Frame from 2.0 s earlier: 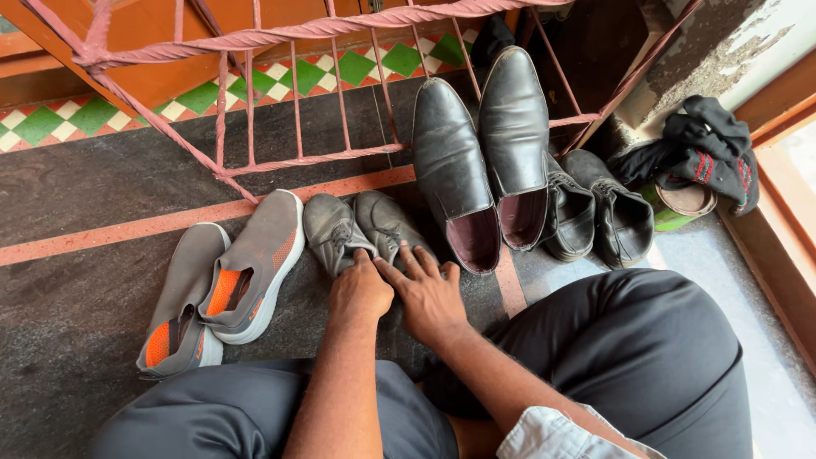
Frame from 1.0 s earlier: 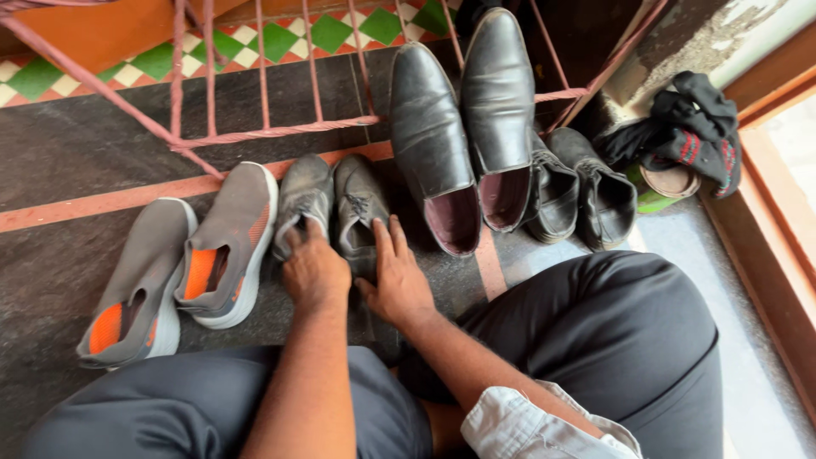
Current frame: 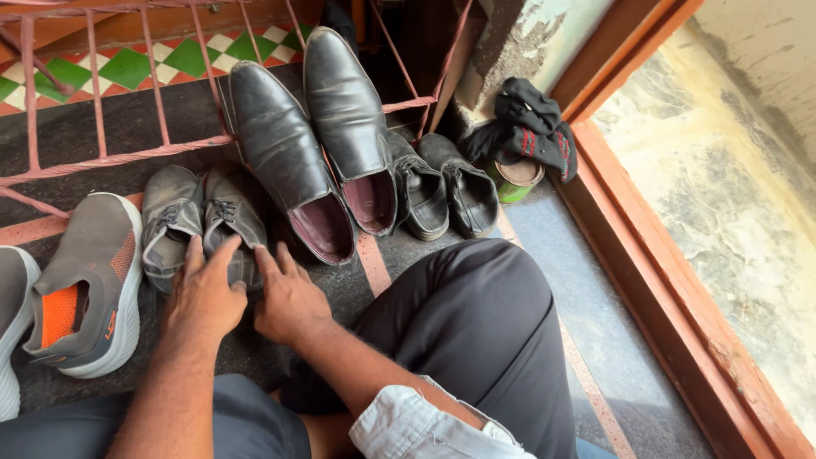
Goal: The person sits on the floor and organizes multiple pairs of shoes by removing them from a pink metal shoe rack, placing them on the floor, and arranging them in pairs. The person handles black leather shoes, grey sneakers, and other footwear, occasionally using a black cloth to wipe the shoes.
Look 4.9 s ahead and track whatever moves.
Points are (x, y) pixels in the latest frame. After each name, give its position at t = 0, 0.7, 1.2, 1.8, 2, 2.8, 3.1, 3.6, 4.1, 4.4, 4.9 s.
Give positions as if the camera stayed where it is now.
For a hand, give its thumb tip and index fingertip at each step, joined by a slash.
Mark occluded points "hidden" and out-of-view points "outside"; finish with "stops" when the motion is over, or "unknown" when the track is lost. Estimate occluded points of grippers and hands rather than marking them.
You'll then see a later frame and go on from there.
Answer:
grey lace-up sneaker: (171, 223) (177, 229) (157, 241) (90, 271) (87, 264) (120, 264) stops
grey lace-up sneaker: (233, 223) (241, 224) (233, 230) (177, 232) (176, 225) (199, 243) stops
black leather loafer: (291, 163) (291, 163) (291, 163) (291, 163) (291, 163) (292, 175) (294, 211) (263, 233) (262, 170) (264, 173) (272, 169)
black leather loafer: (349, 130) (349, 130) (349, 130) (349, 130) (349, 130) (353, 139) (358, 181) (326, 207) (327, 161) (320, 153) (323, 144)
black lace-up shoe: (460, 185) (460, 185) (460, 185) (460, 185) (460, 185) (460, 185) (460, 185) (460, 185) (460, 185) (460, 185) (461, 163)
left hand: (242, 287)/(235, 232) (245, 282)/(232, 250) (220, 276)/(214, 262) (191, 278)/(142, 262) (190, 265)/(158, 257) (300, 242)/(265, 210) (281, 255)/(256, 238) (256, 261)/(240, 240) (302, 268)/(296, 220) (294, 252)/(286, 215) (390, 237)/(418, 207)
right hand: (266, 310)/(266, 245) (256, 270)/(273, 232) (264, 274)/(265, 248) (215, 308)/(207, 247) (210, 296)/(205, 262) (342, 242)/(352, 205) (331, 265)/(348, 219) (299, 281)/(313, 220) (325, 251)/(339, 196) (316, 248)/(305, 194) (445, 205)/(453, 170)

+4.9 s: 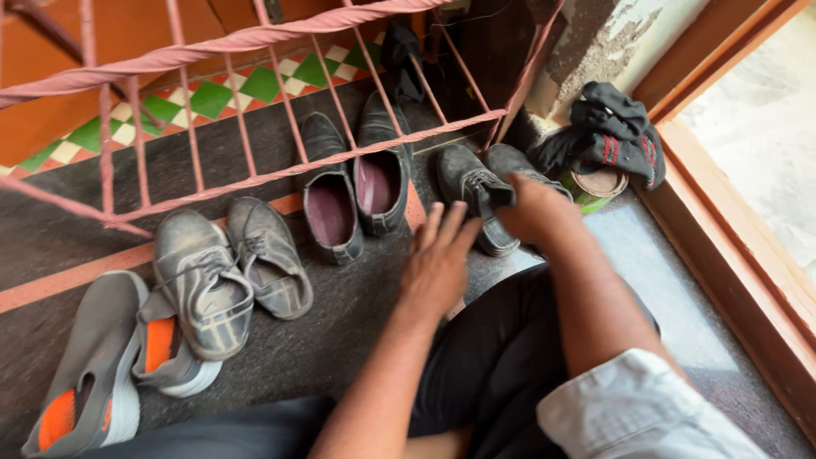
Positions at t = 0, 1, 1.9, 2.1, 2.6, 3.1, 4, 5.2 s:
black lace-up shoe: (474, 194) (439, 194) (464, 177) (480, 170) (392, 176) stops
black lace-up shoe: (520, 176) (479, 205) (478, 205) (480, 204) (470, 201) stops
black sock: (609, 111) (609, 111) (609, 111) (609, 111) (609, 111) (594, 110) (487, 90) (332, 203)
left hand: (446, 254)/(474, 223) (423, 262)/(426, 232) (450, 232)/(461, 225) (471, 224)/(483, 214) (547, 189)/(563, 155) (560, 188)/(568, 152) (485, 139)/(484, 119) (290, 243)/(299, 231)
right hand: (502, 218)/(510, 180) (478, 250)/(459, 203) (507, 206)/(494, 201) (504, 199)/(498, 197) (614, 134)/(627, 104) (573, 150)/(602, 113) (515, 146)/(531, 96) (374, 186)/(366, 178)

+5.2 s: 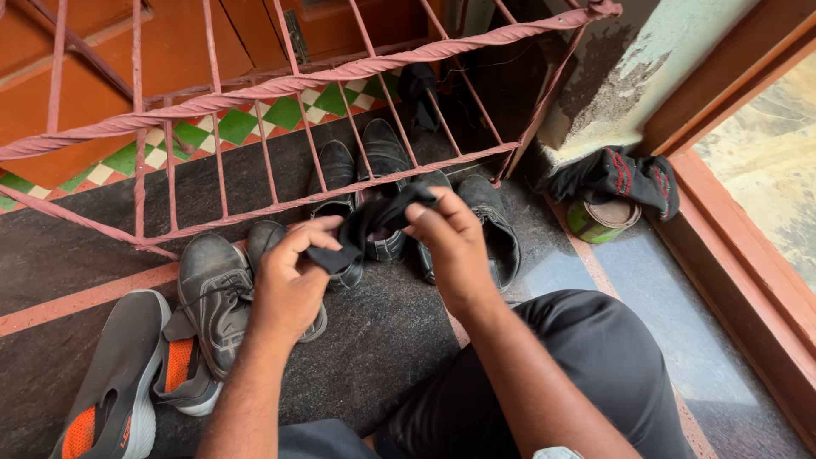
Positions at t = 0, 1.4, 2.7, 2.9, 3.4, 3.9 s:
black sock: (372, 223) (384, 265) (413, 272) (404, 257) (394, 282) (385, 273)
left hand: (330, 259)/(339, 248) (354, 238)/(357, 249) (394, 254)/(391, 252) (376, 247)/(387, 246) (353, 250)/(363, 254) (377, 247)/(386, 243)
right hand: (413, 209)/(406, 201) (406, 227)/(396, 230) (405, 226)/(402, 241) (407, 227)/(403, 241) (408, 220)/(397, 243) (395, 247)/(392, 238)

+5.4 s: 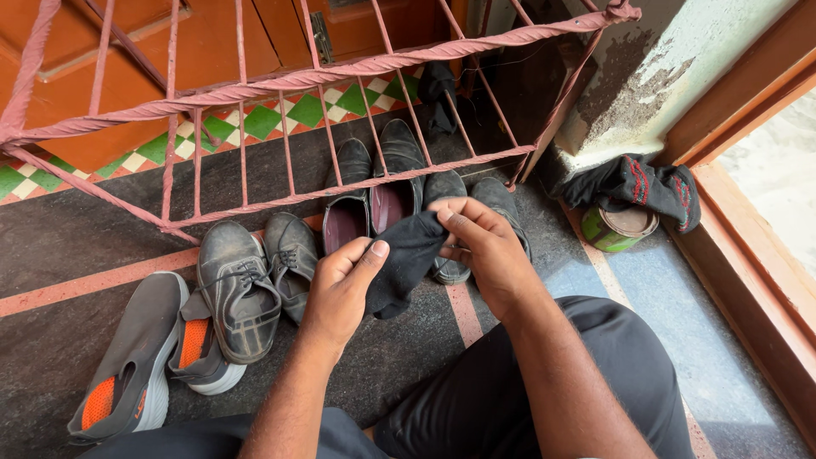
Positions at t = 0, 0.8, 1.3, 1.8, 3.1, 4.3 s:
black sock: (404, 260) (476, 241) (577, 206) (584, 229) stops
black sock: (437, 96) (437, 96) (437, 96) (437, 96) (441, 106) (411, 159)
left hand: (382, 243)/(385, 272) (474, 253)/(463, 227) (532, 222)/(529, 198) (455, 155)/(458, 134) (430, 128)/(435, 100) (401, 205)/(395, 148)
right hand: (445, 209)/(432, 213) (499, 237)/(498, 223) (594, 203)/(604, 166) (483, 185)/(479, 160) (459, 140)/(462, 104) (445, 159)/(443, 157)

